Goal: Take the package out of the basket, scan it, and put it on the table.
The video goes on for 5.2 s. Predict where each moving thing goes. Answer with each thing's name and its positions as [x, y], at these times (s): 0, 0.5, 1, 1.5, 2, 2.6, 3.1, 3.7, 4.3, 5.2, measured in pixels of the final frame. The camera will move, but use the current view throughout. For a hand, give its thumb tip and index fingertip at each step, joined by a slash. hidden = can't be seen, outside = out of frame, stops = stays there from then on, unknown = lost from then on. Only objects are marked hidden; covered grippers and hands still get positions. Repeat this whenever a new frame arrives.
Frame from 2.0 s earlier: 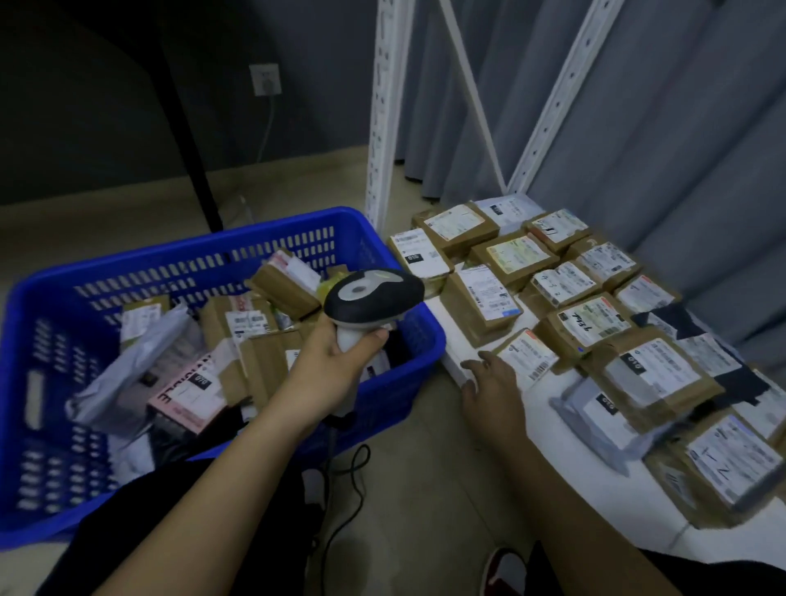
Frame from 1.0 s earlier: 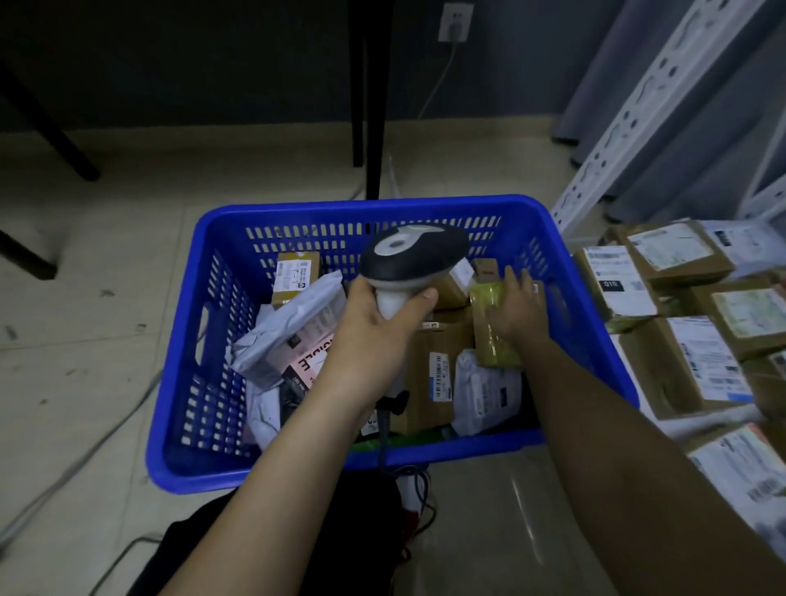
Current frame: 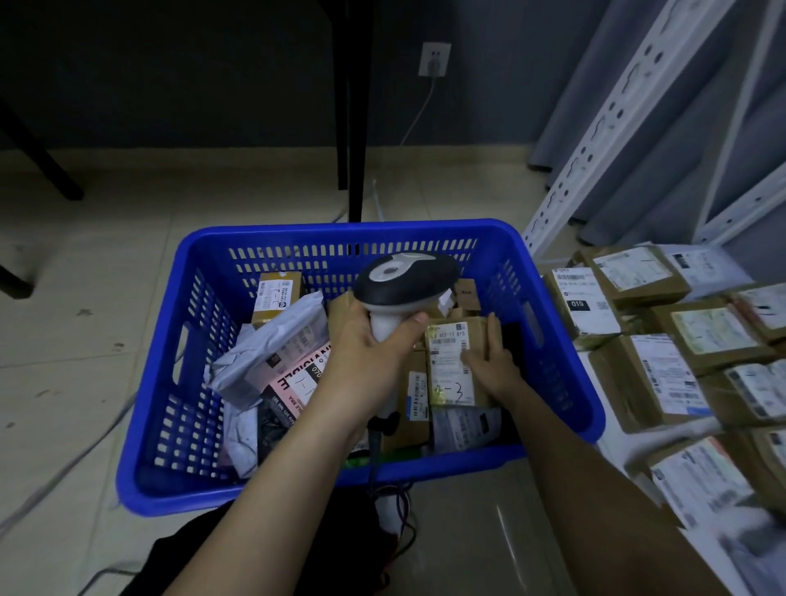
black and gray barcode scanner: [398, 302] [424, 315] [501, 374] [584, 431] [609, 439] [686, 437] outside outside outside [520, 442]
cardboard box with yellow tape, marked 1-3: [458, 362] [528, 360] [606, 430] [654, 411] [674, 421] outside outside outside outside outside
left hand: [424, 309]/[400, 280] [453, 322]/[423, 292] [539, 392]/[509, 350] [616, 459]/[590, 391] [642, 476]/[614, 401] [725, 471]/[685, 402] outside outside outside [570, 482]/[524, 412]
right hand: [457, 348]/[496, 307] [566, 360]/[572, 364] [653, 472]/[661, 452] [691, 448]/[731, 437] [700, 452]/[753, 444] outside outside outside outside [592, 551]/[579, 512]

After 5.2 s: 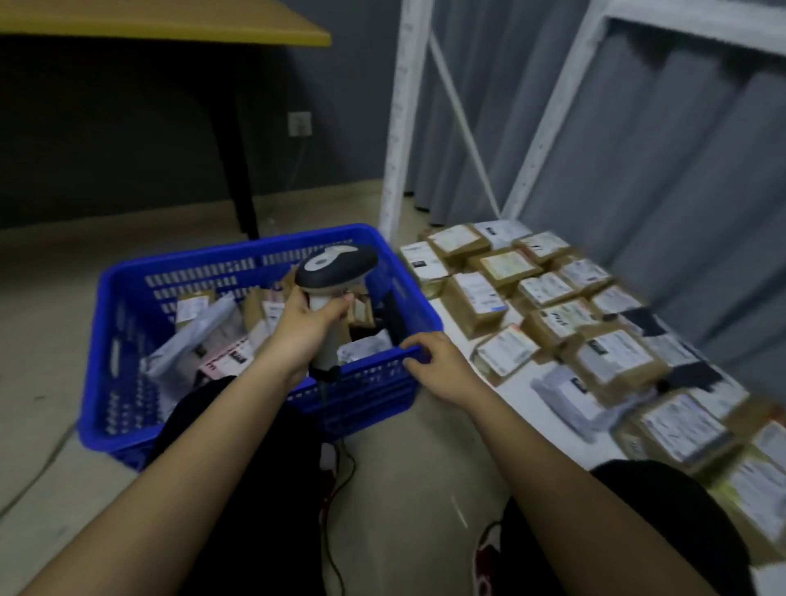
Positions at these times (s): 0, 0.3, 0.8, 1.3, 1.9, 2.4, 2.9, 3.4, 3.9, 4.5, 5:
black and gray barcode scanner: [330, 286] [263, 262] [211, 257] [212, 264] [285, 273] [343, 303] [345, 300] [375, 308] [384, 313] [417, 313] [672, 359]
cardboard box with red-and-white tape, marked 1-2: [262, 313] [262, 313] [262, 313] [269, 321] [381, 315] [392, 335] [384, 345] [435, 313] [434, 312] [491, 345] outside
left hand: [352, 293]/[334, 276] [282, 268]/[265, 257] [230, 260]/[216, 256] [230, 267]/[219, 262] [300, 276]/[288, 270] [356, 309]/[346, 299] [359, 307]/[350, 297] [388, 318]/[381, 291] [394, 327]/[394, 304] [430, 324]/[422, 303] [697, 376]/[666, 333]
right hand: [405, 361]/[399, 348] [352, 346]/[350, 344] [286, 342]/[293, 338] [259, 346]/[296, 327] [377, 349]/[431, 308] [410, 355]/[410, 351] [404, 364]/[396, 365] [445, 338]/[462, 328] [445, 336]/[461, 327] [499, 371]/[504, 372] outside

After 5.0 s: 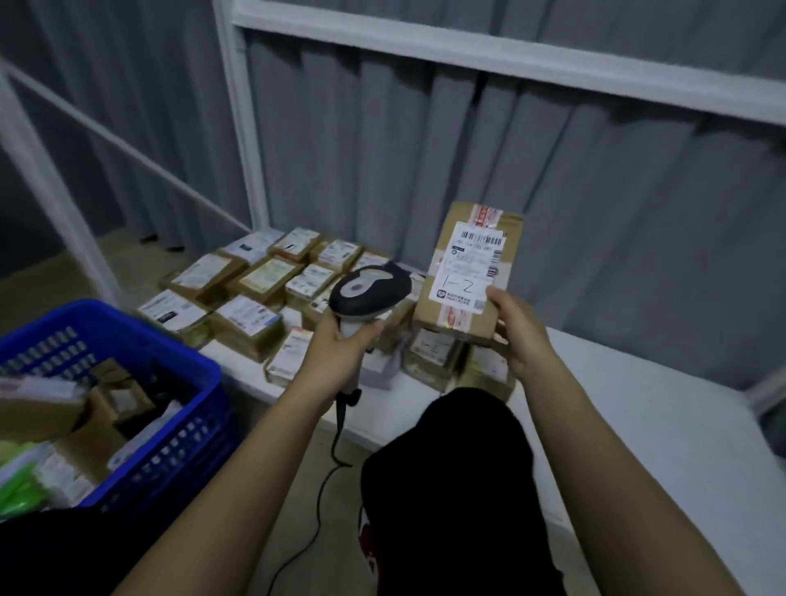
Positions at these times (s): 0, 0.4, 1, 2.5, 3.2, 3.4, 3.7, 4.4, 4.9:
black and gray barcode scanner: [364, 310] [503, 277] [507, 290] outside outside outside outside outside outside
cardboard box with red-and-white tape, marked 1-2: [469, 272] [593, 374] [551, 336] hidden hidden hidden hidden hidden hidden
flat cardboard box with small blue-and-white label: [46, 520] [46, 520] [46, 520] [46, 520] [46, 520] [46, 520] [46, 520] [60, 512] [63, 486]
left hand: [378, 316]/[356, 291] [519, 291]/[499, 269] [518, 297]/[501, 283] outside outside outside outside outside outside
right hand: [487, 288]/[484, 290] [617, 381]/[617, 391] [583, 341]/[574, 347] [84, 438]/[65, 451] [96, 487]/[93, 476] [105, 498]/[109, 483] [83, 461]/[83, 453] [110, 493]/[106, 494] [103, 464]/[90, 461]

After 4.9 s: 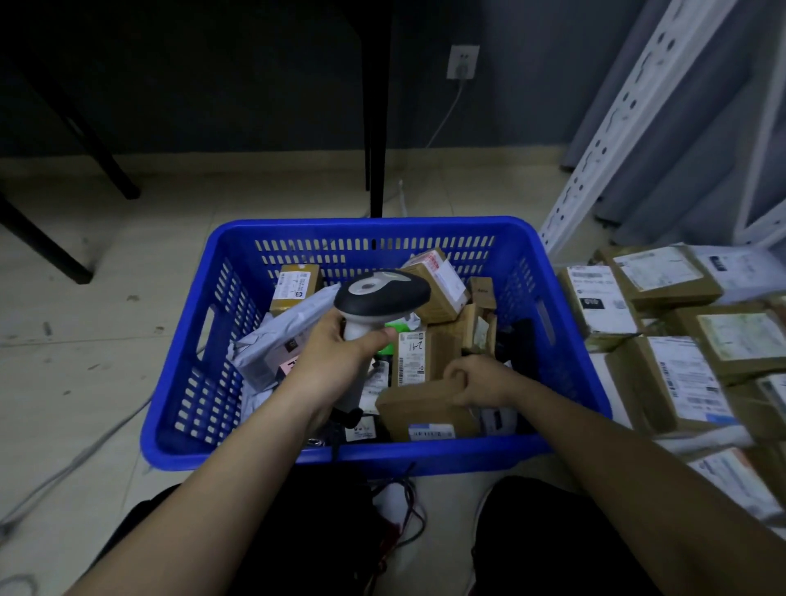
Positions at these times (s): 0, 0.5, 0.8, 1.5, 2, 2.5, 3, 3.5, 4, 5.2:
black and gray barcode scanner: [373, 313] [348, 274] [384, 282] [381, 277] [433, 339] [444, 347] [479, 322] [664, 332] [648, 331] [359, 277]
flat cardboard box with small blue-and-white label: [429, 410] [460, 307] [472, 313] [483, 282] [501, 303] [497, 302] [556, 300] outside outside outside
cardboard box with red-cornered label, marked 2-11: [425, 356] [425, 356] [425, 356] [425, 356] [425, 356] [425, 356] [425, 356] [425, 356] [425, 356] [416, 374]
left hand: [390, 325]/[380, 303] [375, 279]/[357, 269] [408, 292]/[393, 279] [402, 286]/[385, 269] [434, 359]/[429, 320] [443, 368]/[443, 326] [490, 345]/[478, 305] [684, 351]/[665, 311] [665, 349]/[649, 308] [370, 286]/[360, 268]
right hand: [450, 400]/[442, 383] [522, 307]/[517, 301] [528, 294]/[547, 292] [529, 302]/[560, 280] [544, 316]/[568, 294] [547, 314]/[573, 289] [611, 322]/[642, 312] outside outside [412, 365]/[434, 343]

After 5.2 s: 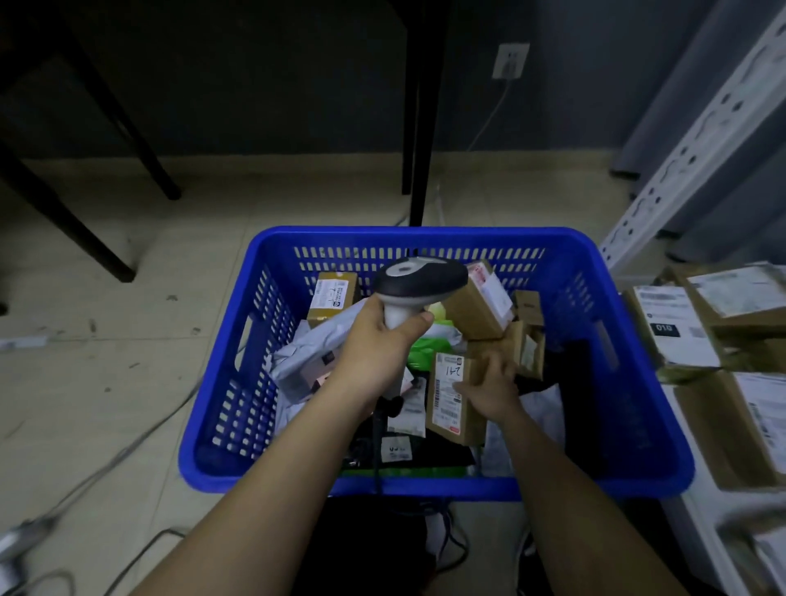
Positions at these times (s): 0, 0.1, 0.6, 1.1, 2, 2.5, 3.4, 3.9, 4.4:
black and gray barcode scanner: [413, 297] [415, 297] [410, 294] [454, 298] [456, 289] [499, 316] [548, 340] [686, 367] outside
cardboard box with red-cornered label, marked 2-11: [459, 396] [457, 401] [555, 326] [595, 330] [567, 311] [622, 317] [634, 327] outside outside
left hand: [426, 309]/[412, 287] [430, 312]/[416, 289] [438, 301]/[420, 286] [491, 311]/[454, 283] [489, 304]/[461, 276] [526, 332]/[498, 297] [572, 364]/[553, 318] [711, 394]/[687, 334] outside
right hand: [454, 386]/[478, 362] [452, 390]/[477, 369] [579, 303]/[610, 284] [649, 334]/[649, 345] [584, 349]/[604, 338] [593, 363]/[619, 340] [596, 379]/[633, 348] outside outside

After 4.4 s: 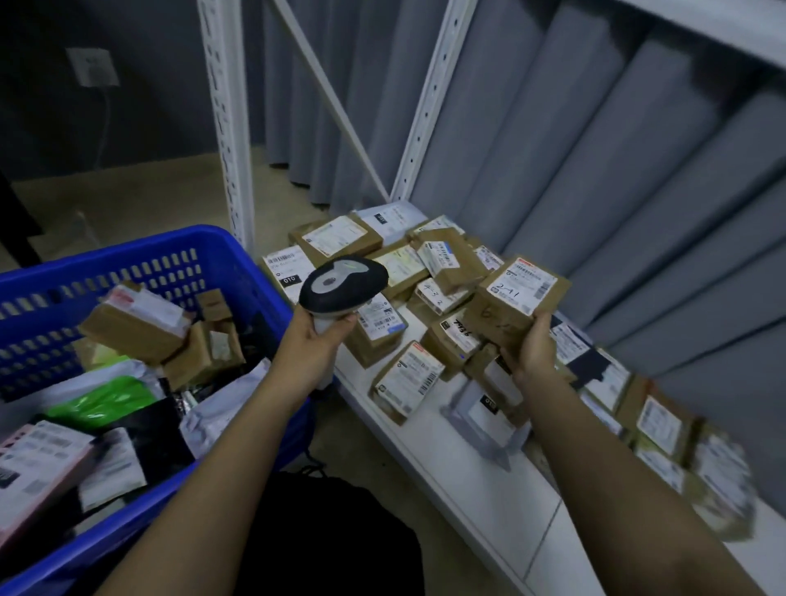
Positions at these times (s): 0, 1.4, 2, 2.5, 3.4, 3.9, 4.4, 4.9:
black and gray barcode scanner: [338, 302] outside outside outside outside [81, 323] [139, 325] [196, 339]
cardboard box with red-cornered label, marked 2-11: [516, 301] hidden hidden hidden hidden [492, 296] stops
small cardboard box with wraparound label and red-printed tape: [136, 322] [136, 322] [114, 326] [112, 320] [108, 331] [212, 330] [266, 330] [321, 331]
left hand: [353, 310]/[332, 280] outside outside outside outside [111, 314]/[85, 303] [175, 327]/[164, 303] [219, 345]/[190, 314]
right hand: [538, 300]/[517, 311] [133, 378]/[143, 364] [96, 329]/[140, 274] [111, 360]/[139, 310] [128, 357]/[146, 307] [245, 353]/[246, 291] [331, 307]/[325, 303] [331, 331]/[377, 284]

